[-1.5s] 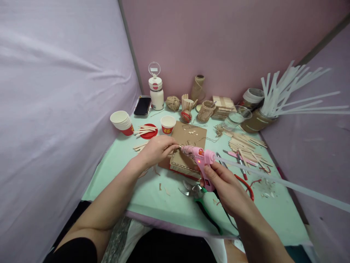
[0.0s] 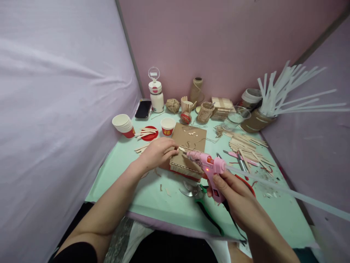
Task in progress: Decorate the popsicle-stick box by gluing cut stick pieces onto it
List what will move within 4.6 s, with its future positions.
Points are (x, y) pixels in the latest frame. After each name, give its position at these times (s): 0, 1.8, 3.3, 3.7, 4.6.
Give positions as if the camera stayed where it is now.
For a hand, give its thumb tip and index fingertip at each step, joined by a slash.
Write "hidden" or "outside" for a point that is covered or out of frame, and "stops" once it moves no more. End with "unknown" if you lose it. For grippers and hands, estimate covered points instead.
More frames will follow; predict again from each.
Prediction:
pink hot glue gun: (212, 168) (279, 196) (281, 199) stops
left hand: (178, 152)/(179, 148) (179, 172)/(179, 146) unknown
right hand: (211, 175)/(208, 186) (285, 198)/(284, 199) (188, 168)/(181, 151) (188, 169)/(182, 150) (191, 175)/(193, 144)

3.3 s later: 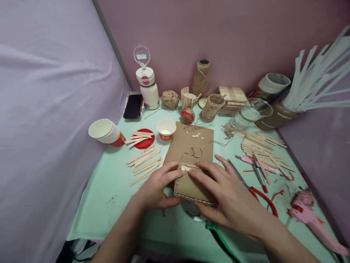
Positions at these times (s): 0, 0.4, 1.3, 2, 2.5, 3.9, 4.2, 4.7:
cardboard and popsicle-stick box: (195, 185) (196, 186) (203, 187) (203, 187) (203, 187) (201, 183) stops
diamond-shaped cut stick piece: (173, 218) (173, 218) (173, 218) (175, 221) (198, 233) (187, 190) (185, 187) (181, 186)
right hand: (200, 198)/(188, 173) (200, 201)/(190, 173) (207, 217)/(208, 170) outside/(228, 246) (210, 248)/(208, 241) (192, 200)/(194, 194) (187, 204)/(183, 192) (192, 208)/(180, 190)

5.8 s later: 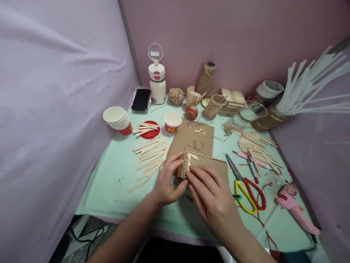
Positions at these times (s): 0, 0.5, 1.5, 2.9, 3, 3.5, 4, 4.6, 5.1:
diamond-shaped cut stick piece: (189, 167) (187, 164) (189, 165) (188, 164) (189, 165) (190, 165) (191, 168) (193, 170) (197, 179)
left hand: (187, 181)/(185, 161) (187, 181)/(188, 163) (189, 180)/(190, 160) (191, 182)/(192, 162) (191, 182)/(191, 161) (189, 182)/(196, 164) (192, 187)/(199, 171) (191, 184)/(197, 172) (190, 179)/(199, 173)
right hand: (193, 185)/(187, 172) (187, 181)/(184, 167) (193, 186)/(187, 173) (221, 189)/(218, 178) (227, 191)/(224, 179) (256, 204)/(254, 192) (249, 207)/(246, 196) (248, 208)/(245, 198) (210, 192)/(204, 187)

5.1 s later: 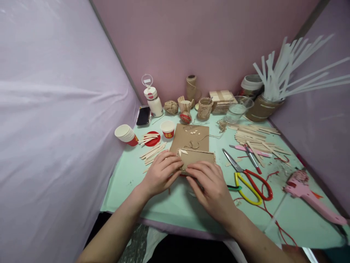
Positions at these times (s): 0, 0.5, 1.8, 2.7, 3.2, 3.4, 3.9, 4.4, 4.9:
left hand: (179, 171)/(185, 164) (179, 172)/(187, 160) (176, 172)/(182, 165) (175, 173)/(180, 166) (175, 174)/(180, 167) (164, 171)/(168, 163) (148, 182)/(149, 183) (179, 186)/(180, 187) (181, 177)/(182, 178)
right hand: (190, 176)/(185, 173) (188, 173)/(184, 168) (187, 166)/(183, 163) (186, 171)/(183, 169) (188, 171)/(182, 167) (200, 171)/(192, 164) (223, 177)/(218, 169) (223, 197)/(221, 188) (213, 201)/(212, 192)

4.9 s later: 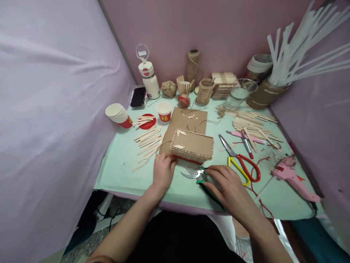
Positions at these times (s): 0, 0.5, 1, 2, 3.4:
diamond-shaped cut stick piece: (174, 161) (170, 167) (178, 173) (174, 149) (174, 148)
left hand: (175, 159)/(176, 161) (170, 163)/(171, 168) (181, 167)/(179, 173) (169, 157)/(176, 148) (172, 158)/(176, 148)
right hand: (205, 181)/(204, 173) (189, 180)/(186, 173) (184, 170)/(176, 170) (175, 141)/(174, 145) (179, 151)/(171, 148)

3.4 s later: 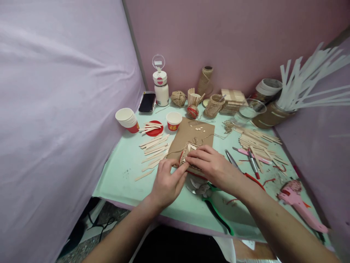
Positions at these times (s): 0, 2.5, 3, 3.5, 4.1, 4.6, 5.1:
pink hot glue gun: (296, 201) hidden hidden (224, 186) (226, 182) (223, 181) (221, 178)
diamond-shaped cut stick piece: (186, 162) (193, 159) (170, 156) (169, 158) stops
left hand: (183, 172)/(188, 163) (192, 162)/(193, 164) (172, 157)/(171, 153) (171, 158)/(170, 158) (169, 159)/(169, 158) stops

